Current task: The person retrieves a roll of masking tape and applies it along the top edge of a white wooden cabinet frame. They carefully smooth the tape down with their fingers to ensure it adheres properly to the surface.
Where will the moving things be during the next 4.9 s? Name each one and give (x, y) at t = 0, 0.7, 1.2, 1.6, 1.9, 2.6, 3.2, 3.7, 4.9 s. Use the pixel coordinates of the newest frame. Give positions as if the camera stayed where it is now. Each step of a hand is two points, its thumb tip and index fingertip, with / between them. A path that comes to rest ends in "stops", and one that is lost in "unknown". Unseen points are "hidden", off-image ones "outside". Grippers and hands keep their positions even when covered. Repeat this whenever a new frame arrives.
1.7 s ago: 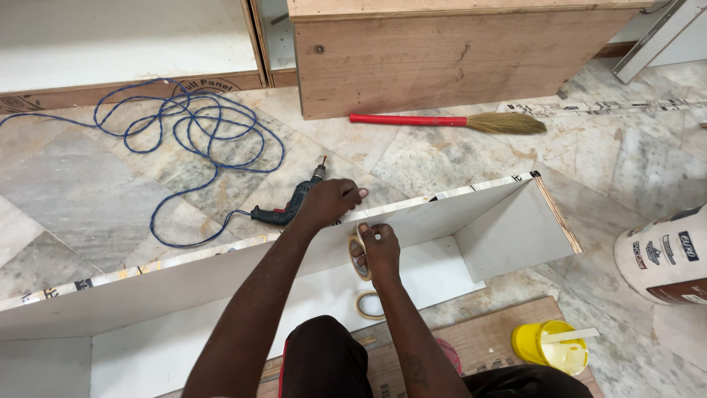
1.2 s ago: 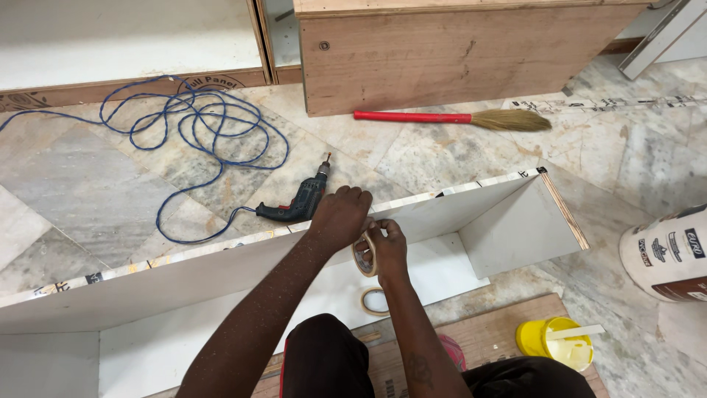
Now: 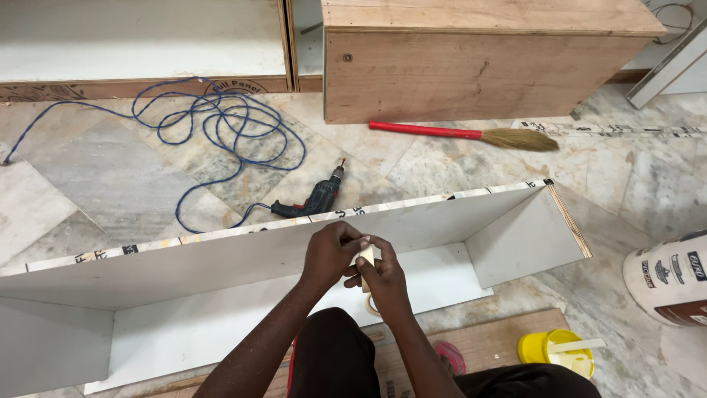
masking tape roll: (367, 270) (357, 253) (355, 253) (350, 257) (352, 253) (352, 258) (347, 260) (386, 288) (460, 195)
left hand: (366, 242)/(358, 242) (356, 195)/(348, 195) (354, 192)/(346, 194) (354, 196)/(344, 198) (355, 217)/(344, 215) (361, 227)/(351, 215) (359, 231)/(347, 216) (360, 231)/(350, 213) (343, 231)/(339, 199)
right hand: (360, 260)/(364, 239) (362, 230)/(365, 225) (360, 229)/(360, 225) (357, 226)/(353, 230) (354, 225)/(356, 234) (358, 224)/(358, 233) (360, 235)/(350, 236) (395, 259)/(399, 261) (417, 209)/(436, 180)

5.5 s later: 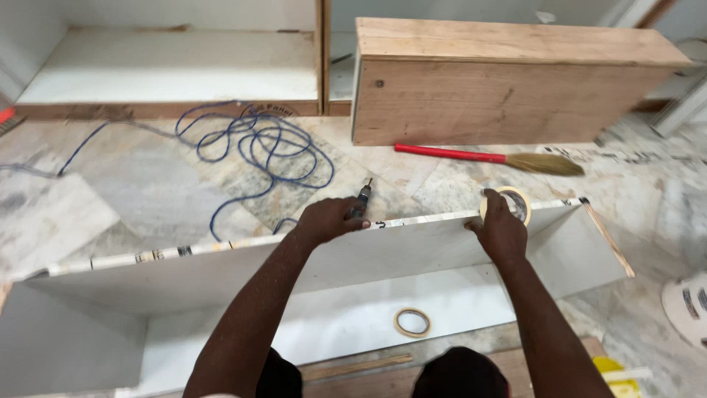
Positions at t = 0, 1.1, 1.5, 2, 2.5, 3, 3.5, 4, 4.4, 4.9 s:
masking tape roll: (506, 208) (449, 310) (422, 338) (388, 306) (366, 286) (365, 272) (369, 267) (366, 268) (370, 273) (369, 273)
left hand: (369, 226)/(358, 211) (399, 195)/(389, 191) (408, 197)/(392, 195) (340, 206)/(325, 200) (190, 206)/(184, 199) (363, 253)/(355, 248) (365, 207)/(357, 209) (365, 192)/(355, 192) (367, 194)/(356, 196) (368, 197)/(357, 198)
right hand: (465, 223)/(490, 191) (450, 284)/(456, 274) (419, 313)/(427, 304) (386, 283)/(391, 274) (369, 273)/(365, 256) (366, 263)/(366, 234) (372, 250)/(375, 240) (372, 248)/(367, 237) (376, 250)/(367, 245) (372, 241)/(367, 251)

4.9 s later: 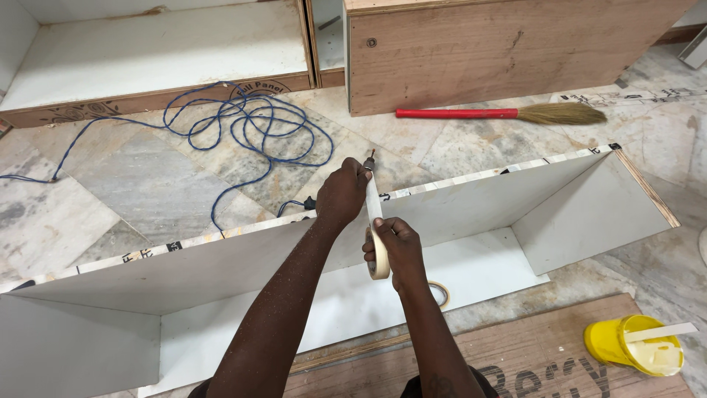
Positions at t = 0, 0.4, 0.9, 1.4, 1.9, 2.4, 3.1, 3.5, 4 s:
masking tape roll: (378, 253) (378, 252) (374, 249) (378, 250) (365, 251) (361, 260) (339, 251) (345, 254) (345, 254)
left hand: (369, 173)/(358, 176) (368, 197)/(359, 196) (369, 202)/(367, 200) (378, 214)/(368, 198) (378, 215)/(370, 196) (368, 217)/(377, 177) (339, 228)/(326, 231) (342, 189)/(332, 190) (344, 186)/(335, 187)
right hand: (378, 219)/(373, 231) (376, 215)/(372, 231) (370, 213)/(371, 228) (374, 213)/(374, 226) (378, 217)/(372, 221) (364, 234)/(360, 232) (331, 251)/(345, 219) (345, 230)/(353, 223) (345, 228)/(343, 222)

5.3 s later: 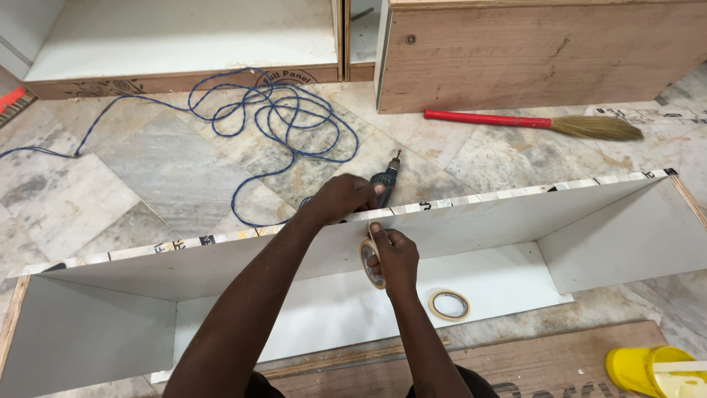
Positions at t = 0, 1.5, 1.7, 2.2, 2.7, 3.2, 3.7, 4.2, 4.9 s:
masking tape roll: (373, 263) (358, 270) (353, 265) (343, 263) (345, 262) (342, 266) stops
left hand: (380, 203)/(358, 210) (362, 241)/(350, 206) (351, 259)/(340, 249) (341, 206)/(332, 207) (343, 196)/(335, 198) (347, 205)/(337, 207) (343, 218)/(334, 217) (352, 232)/(339, 217) (345, 236)/(340, 207)
right hand: (373, 223)/(369, 238) (354, 254)/(354, 243) (346, 260)/(348, 236) (342, 244)/(354, 228) (346, 237)/(350, 232) (346, 238)/(345, 239) (346, 230)/(347, 245) (346, 230)/(347, 245) (346, 234)/(340, 237)

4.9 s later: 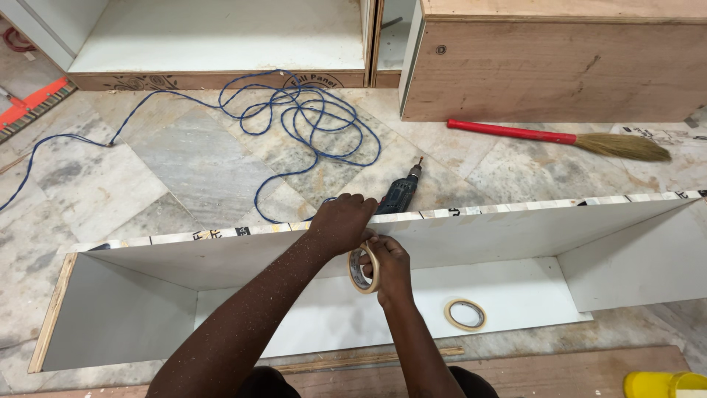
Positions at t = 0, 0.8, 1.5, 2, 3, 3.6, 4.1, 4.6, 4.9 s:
masking tape roll: (365, 269) (342, 274) (368, 290) (348, 284) (342, 282) (341, 280) (337, 275) (343, 275) (344, 275)
left hand: (372, 239)/(369, 210) (369, 238)/(359, 214) (375, 250)/(363, 223) (355, 248)/(344, 248) (346, 202)/(336, 207) (345, 200)/(336, 204) (350, 219)/(341, 218) (348, 226)/(345, 224) (358, 214)/(341, 220)
right hand: (373, 237)/(365, 239) (361, 242)/(356, 246) (364, 272)/(360, 258) (343, 275)/(367, 243) (348, 253)/(345, 251) (348, 245)/(344, 251) (344, 238)/(342, 254) (347, 238)/(347, 254) (349, 237)/(348, 254)

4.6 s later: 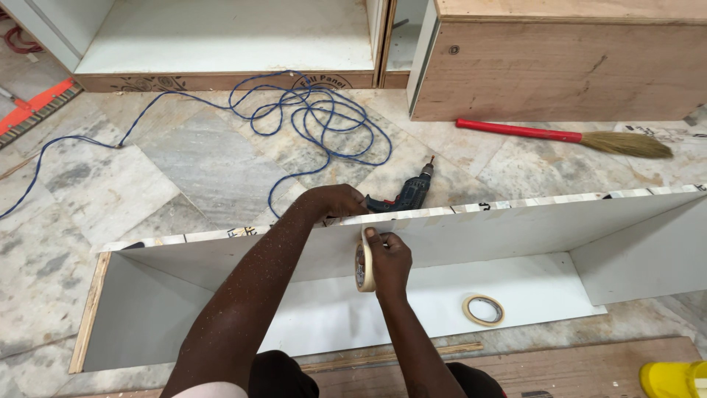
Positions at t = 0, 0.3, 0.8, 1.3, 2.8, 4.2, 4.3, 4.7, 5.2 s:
masking tape roll: (365, 265) (366, 265) (366, 265) (344, 276) (336, 261) stops
left hand: (365, 219)/(361, 217) (378, 205)/(360, 212) (374, 231)/(364, 211) (369, 242)/(364, 215) (337, 203)/(328, 205) (343, 205)/(333, 203) (342, 210)/(333, 209) (343, 218)/(336, 215) (341, 229)/(334, 208)
right hand: (368, 229)/(367, 245) (370, 228)/(369, 245) (373, 231)/(368, 244) (365, 246)/(362, 251) (338, 241)/(352, 229) (341, 229)/(347, 242) stops

